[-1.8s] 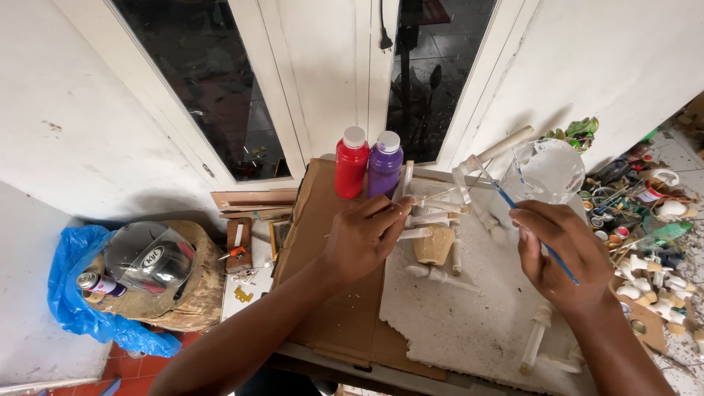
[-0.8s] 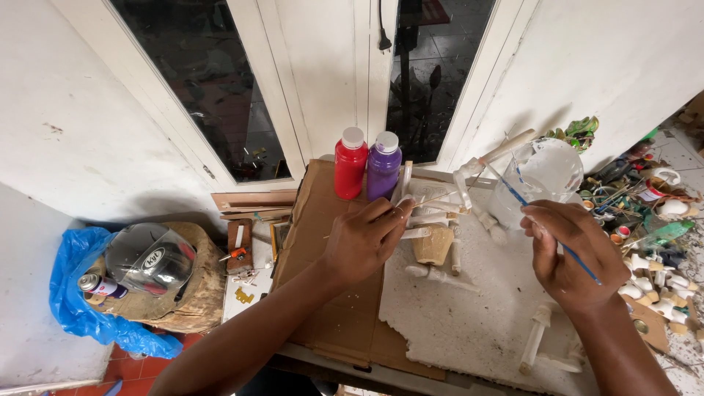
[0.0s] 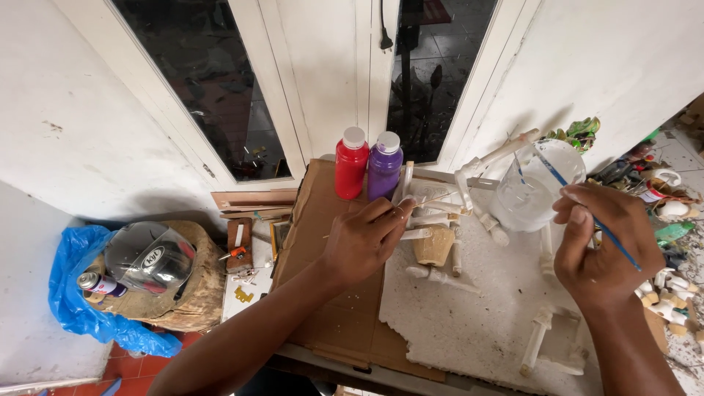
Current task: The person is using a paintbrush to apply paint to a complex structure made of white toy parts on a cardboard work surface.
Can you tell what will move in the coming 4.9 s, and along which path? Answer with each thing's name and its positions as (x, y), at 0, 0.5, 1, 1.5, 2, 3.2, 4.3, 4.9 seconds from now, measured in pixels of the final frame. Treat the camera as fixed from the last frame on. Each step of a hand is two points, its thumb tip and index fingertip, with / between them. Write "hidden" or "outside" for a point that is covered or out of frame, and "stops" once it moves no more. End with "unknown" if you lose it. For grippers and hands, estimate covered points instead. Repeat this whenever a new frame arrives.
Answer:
thin blue paintbrush: (584, 205) (549, 225) (546, 240) (536, 235) (547, 227) (520, 235) (515, 235) (558, 227)
white jointed toy part on a thin stick: (483, 163) (483, 163) (482, 162) (481, 160) (480, 159) (474, 159) stops
right hand: (585, 208)/(570, 191) (547, 232)/(533, 211) (540, 243)/(527, 224) (531, 241)/(520, 221) (544, 234)/(533, 213) (515, 241)/(506, 222) (510, 244)/(503, 226) (562, 231)/(543, 219)

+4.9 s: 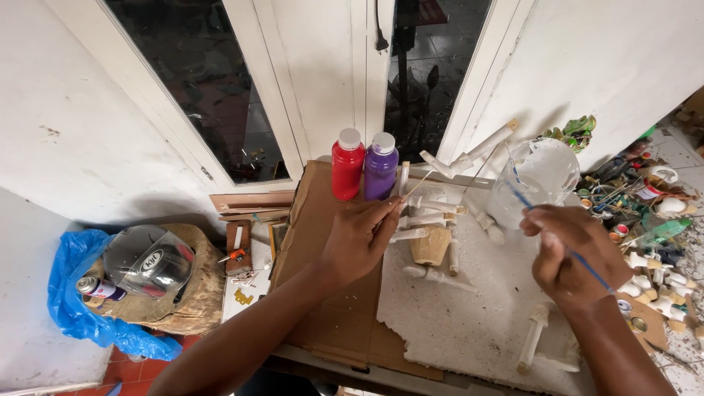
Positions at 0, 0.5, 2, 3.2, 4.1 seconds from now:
thin blue paintbrush: (551, 225) (513, 230) (498, 233) (533, 231) (519, 228)
right hand: (555, 229)/(537, 217) (510, 238)/(501, 219) (498, 245)/(488, 227) (533, 239)/(522, 224) (510, 230)/(506, 223)

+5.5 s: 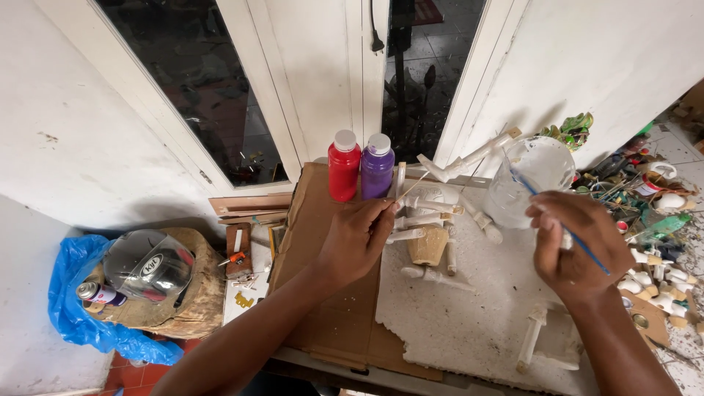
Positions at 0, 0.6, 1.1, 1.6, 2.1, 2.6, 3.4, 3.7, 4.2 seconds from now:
thin blue paintbrush: (554, 213) (538, 223) (552, 216) (569, 203) (547, 212) (558, 208) (548, 211) (566, 201) (565, 217)
right hand: (555, 210)/(542, 206) (535, 222)/(523, 211) (552, 212)/(536, 206) (572, 207)/(558, 192) (548, 209)/(533, 203) (559, 206)/(543, 197) (553, 209)/(536, 204) (568, 205)/(556, 192) (567, 216)/(551, 204)

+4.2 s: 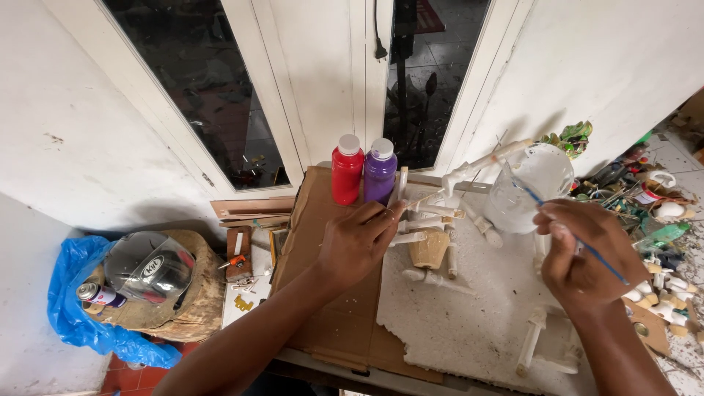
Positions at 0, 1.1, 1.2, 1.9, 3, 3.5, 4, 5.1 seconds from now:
thin blue paintbrush: (563, 221) (566, 223) (564, 224) (539, 228) (571, 224) (572, 183) (607, 201) (570, 209)
white jointed toy part on a thin stick: (474, 167) (473, 170) (472, 169) (476, 171) (475, 166) (472, 164) (458, 151) (467, 161)
right hand: (565, 221)/(550, 208) (561, 226)/(548, 217) (565, 224)/(550, 212) (541, 236)/(529, 217) (572, 224)/(554, 212) (566, 177)/(572, 188) (603, 196)/(586, 199) (579, 213)/(565, 205)

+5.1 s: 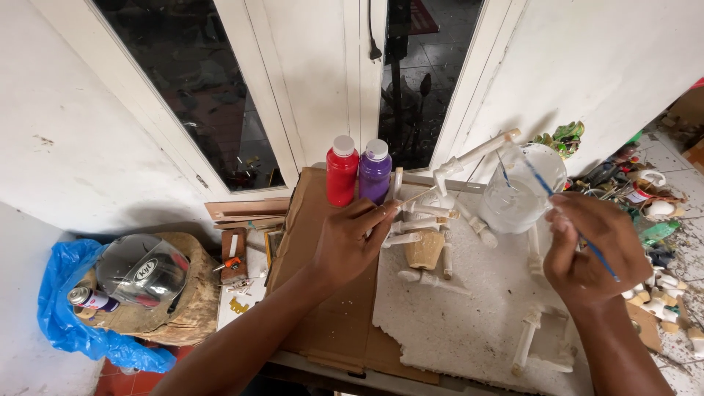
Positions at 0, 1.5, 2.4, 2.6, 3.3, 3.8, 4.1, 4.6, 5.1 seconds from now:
thin blue paintbrush: (564, 209) (518, 218) (526, 223) (525, 234) (512, 232) (505, 236) (529, 232) (536, 230) (547, 227)
right hand: (573, 213)/(559, 205) (522, 229)/(509, 216) (523, 231)/(517, 215) (524, 239)/(514, 222) (505, 240)/(502, 226) (502, 242)/(492, 228) (534, 230)/(515, 221) (539, 225)/(519, 223) (557, 227)/(537, 219)

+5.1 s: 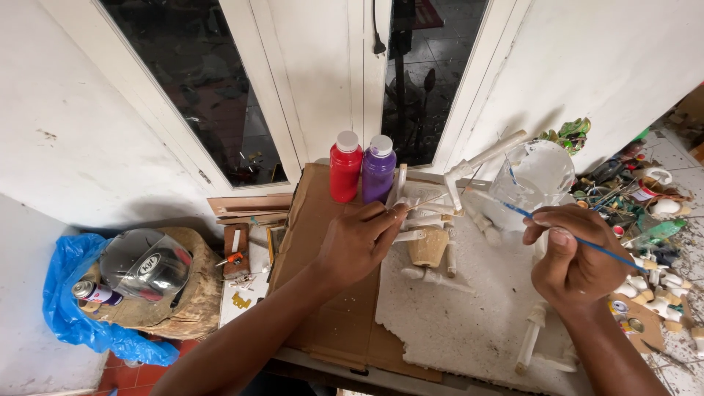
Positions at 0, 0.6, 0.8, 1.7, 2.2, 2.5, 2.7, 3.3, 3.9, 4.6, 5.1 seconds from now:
thin blue paintbrush: (553, 227) (527, 226) (530, 233) (524, 218) (504, 230) (517, 229) (515, 219) (508, 226) (514, 233) (510, 235) (515, 225)
right hand: (563, 226)/(543, 218) (523, 232)/(514, 218) (529, 242)/(518, 224) (520, 225)/(515, 215) (502, 238)/(497, 224) (509, 234)/(506, 221) (508, 226)/(509, 215) (499, 232)/(499, 220) (508, 239)/(505, 224) (505, 242)/(500, 227) (509, 233)/(507, 218)

